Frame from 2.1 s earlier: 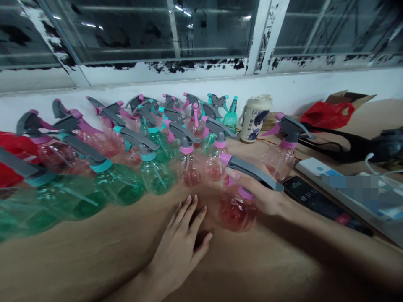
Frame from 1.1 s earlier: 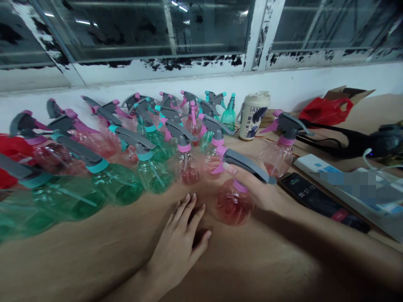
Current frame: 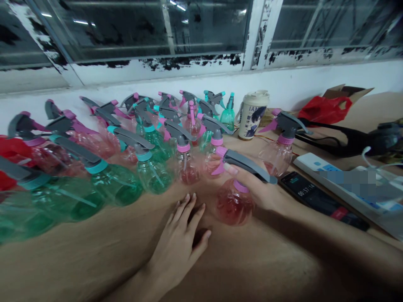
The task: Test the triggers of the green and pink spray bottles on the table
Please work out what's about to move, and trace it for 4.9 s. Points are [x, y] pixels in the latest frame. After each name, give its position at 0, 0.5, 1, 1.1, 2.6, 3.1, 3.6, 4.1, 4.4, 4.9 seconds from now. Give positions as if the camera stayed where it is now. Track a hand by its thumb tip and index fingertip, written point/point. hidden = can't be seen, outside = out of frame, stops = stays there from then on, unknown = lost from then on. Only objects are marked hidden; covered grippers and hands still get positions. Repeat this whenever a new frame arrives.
pink spray bottle with grey handle: [237, 193] [237, 192] [238, 193] [237, 193] [238, 195] [238, 193] [241, 193] [254, 160] [248, 147] [243, 144]
right hand: [224, 169]/[217, 167] [223, 169]/[227, 177] [223, 169]/[227, 178] [222, 169]/[227, 179] [223, 174]/[214, 175] [221, 198]/[220, 184] [236, 216]/[238, 189] [247, 171]/[255, 154] [239, 152]/[248, 139] [237, 148]/[245, 129]

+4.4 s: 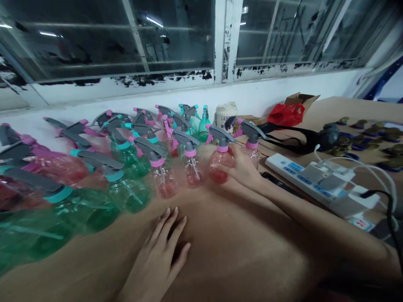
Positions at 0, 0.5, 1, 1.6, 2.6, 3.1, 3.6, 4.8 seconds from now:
pale pink spray bottle with grey handle: [251, 149] [251, 149] [251, 149] [246, 152] [204, 236] [205, 239] [200, 224] [198, 212]
left hand: [187, 244]/[186, 219] [186, 244]/[187, 217] [187, 240]/[188, 216] [205, 236]/[210, 215] [211, 270]/[191, 215] [215, 277]/[200, 219] [202, 274]/[186, 211] [193, 249]/[188, 219]
right hand: [212, 163]/[220, 149] [212, 159]/[218, 140] [235, 172]/[232, 160] [245, 144]/[246, 143] [200, 244]/[198, 234] [178, 256]/[157, 220] [181, 213]/[171, 205] [178, 198]/[175, 195]

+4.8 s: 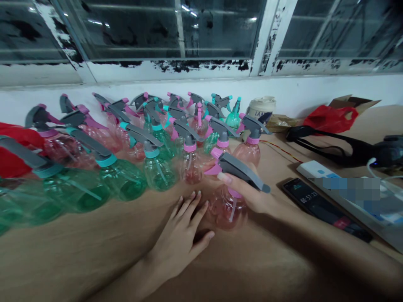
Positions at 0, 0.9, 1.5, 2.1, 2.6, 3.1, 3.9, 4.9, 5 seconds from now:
right hand: [219, 179]/[212, 177] [219, 181]/[212, 176] [219, 183]/[212, 176] [213, 180]/[223, 183] [218, 182]/[213, 177] [217, 182]/[216, 178] [217, 181]/[226, 184] [216, 185]/[211, 175] [216, 185]/[211, 176]

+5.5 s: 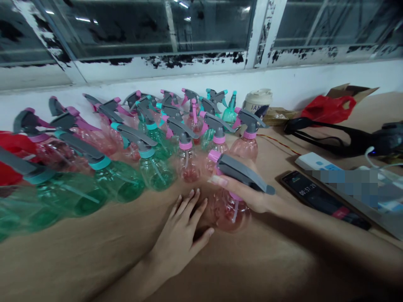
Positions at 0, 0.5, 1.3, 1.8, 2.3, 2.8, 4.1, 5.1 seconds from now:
pale pink spray bottle with grey handle: [232, 200] [231, 198] [268, 196] [295, 144] [271, 137] [273, 144] stops
left hand: [211, 230]/[208, 201] [211, 229]/[207, 202] [213, 225]/[214, 205] [226, 226]/[230, 207] [227, 225]/[230, 204] [225, 225]/[229, 205] [226, 225]/[228, 204] [125, 280]/[133, 250]
right hand: [213, 181]/[217, 182] [215, 192]/[217, 186] [274, 204]/[274, 192] [306, 138]/[298, 131] [274, 132]/[271, 130] [288, 148]/[293, 132] [309, 200]/[336, 177] [159, 236]/[155, 235]

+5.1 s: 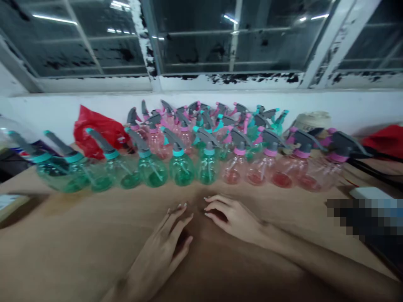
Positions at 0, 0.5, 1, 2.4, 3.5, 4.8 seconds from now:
green spray bottle with grey handle: [48, 166] [48, 166] [54, 178] [213, 209] [252, 189] [249, 192]
left hand: [186, 235]/[193, 217] [71, 209]/[75, 202] [63, 179]/[46, 170] [227, 235]/[209, 198] [216, 207]/[216, 192] [219, 216]/[221, 199]
right hand: [210, 213]/[205, 212] [158, 219]/[150, 222] [139, 228]/[127, 230] [195, 203]/[206, 170] [239, 178]/[228, 167] [237, 179]/[226, 166]

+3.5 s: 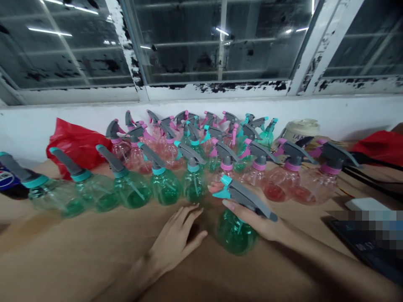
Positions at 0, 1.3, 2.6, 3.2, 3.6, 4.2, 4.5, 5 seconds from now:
left hand: [204, 232]/[205, 214] [209, 243]/[211, 221] stops
right hand: [225, 203]/[213, 190] [223, 205]/[211, 189] [221, 204]/[213, 192] [221, 205]/[214, 194] [224, 201]/[224, 207] [222, 208]/[212, 194] [222, 208]/[211, 187] [221, 208]/[209, 190]

